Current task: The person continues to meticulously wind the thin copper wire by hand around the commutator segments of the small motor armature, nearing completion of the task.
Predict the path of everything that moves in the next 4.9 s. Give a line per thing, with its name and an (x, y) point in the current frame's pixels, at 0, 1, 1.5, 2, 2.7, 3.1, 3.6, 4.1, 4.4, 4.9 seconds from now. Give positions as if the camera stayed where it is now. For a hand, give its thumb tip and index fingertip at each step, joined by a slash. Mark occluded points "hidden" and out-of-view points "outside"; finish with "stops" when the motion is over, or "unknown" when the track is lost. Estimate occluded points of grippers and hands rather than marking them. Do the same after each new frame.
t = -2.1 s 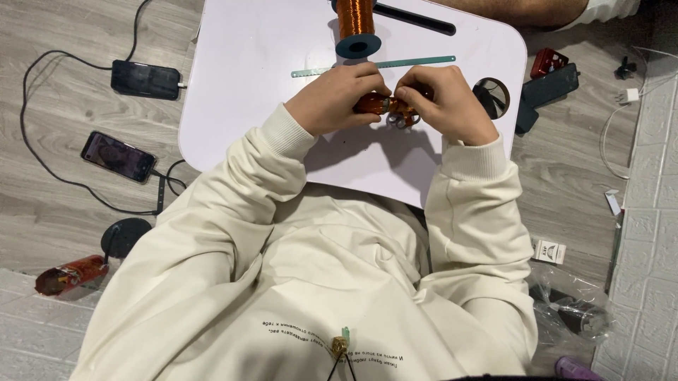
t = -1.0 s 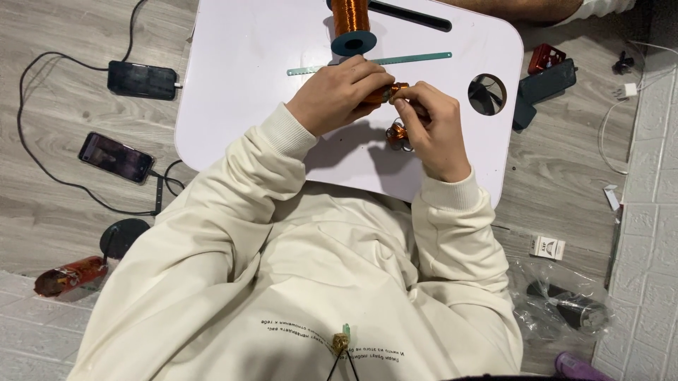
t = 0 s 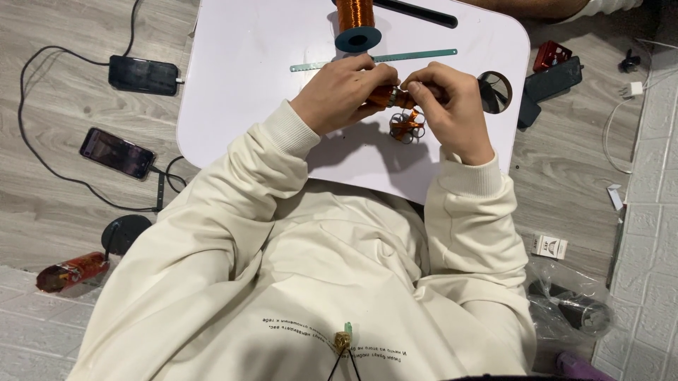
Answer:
copper-wound motor armature: (390, 97) (394, 84) (394, 82) (392, 81) (389, 102) (386, 93) (383, 71) (387, 82) (389, 102) (381, 92)
copper wire bundle with metal rings: (406, 126) (400, 134) (400, 133) (399, 134) (406, 123) (412, 110) (397, 111) (397, 112) (410, 107) (405, 106)
left hand: (381, 100)/(389, 80) (391, 94)/(400, 71) (390, 93)/(400, 70) (394, 95)/(398, 68) (389, 116)/(397, 85) (384, 106)/(385, 77) (387, 83)/(387, 58) (391, 96)/(393, 67) (387, 117)/(389, 83) (384, 106)/(383, 75)
right hand: (412, 84)/(405, 88) (401, 103)/(396, 106) (404, 106)/(396, 110) (402, 103)/(395, 106) (400, 98)/(397, 100) (398, 77)/(402, 84) (398, 85)/(396, 90) (399, 88)/(395, 94) (397, 85)/(395, 87) (395, 81)/(392, 83)

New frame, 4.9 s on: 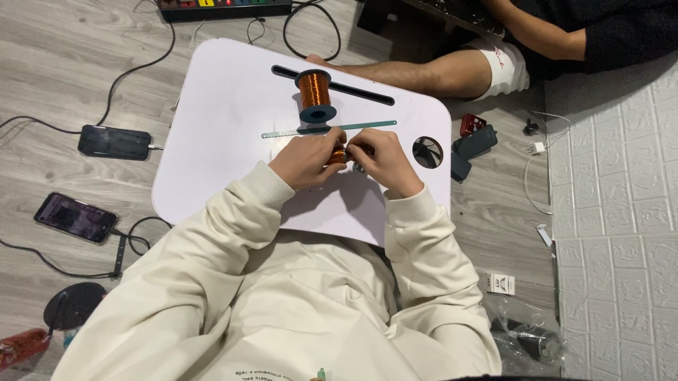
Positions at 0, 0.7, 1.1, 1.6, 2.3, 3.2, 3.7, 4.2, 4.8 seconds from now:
copper-wound motor armature: (339, 155) (344, 138) (344, 152) (343, 168) (339, 140) (338, 173) (334, 160) (335, 147) (336, 141)
copper wire bundle with metal rings: (360, 165) (350, 176) (351, 177) (361, 176) (354, 173) (352, 171) (351, 170) (343, 167) (344, 172)
left hand: (343, 166)/(340, 141) (349, 147)/(348, 124) (347, 162)/(350, 137) (343, 183)/(344, 154) (345, 148)/(342, 129) (336, 182)/(340, 160) (337, 169)/(336, 148) (338, 156)/(340, 136) (340, 149)/(343, 129)
right hand: (350, 146)/(348, 147) (353, 148)/(348, 151) (353, 154)/(355, 164) (349, 153)/(347, 158) (349, 150)/(347, 154) (344, 161)/(340, 164) (344, 149)/(341, 151) stops

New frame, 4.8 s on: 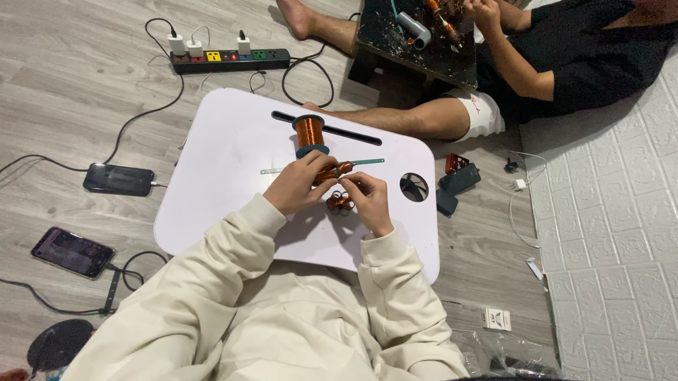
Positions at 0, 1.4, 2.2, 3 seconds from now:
copper-wound motor armature: (332, 173) (335, 198) (331, 189) (333, 162)
left hand: (335, 180)/(338, 162) (334, 206)/(340, 187) (326, 199)/(333, 183) (334, 170)/(333, 152)

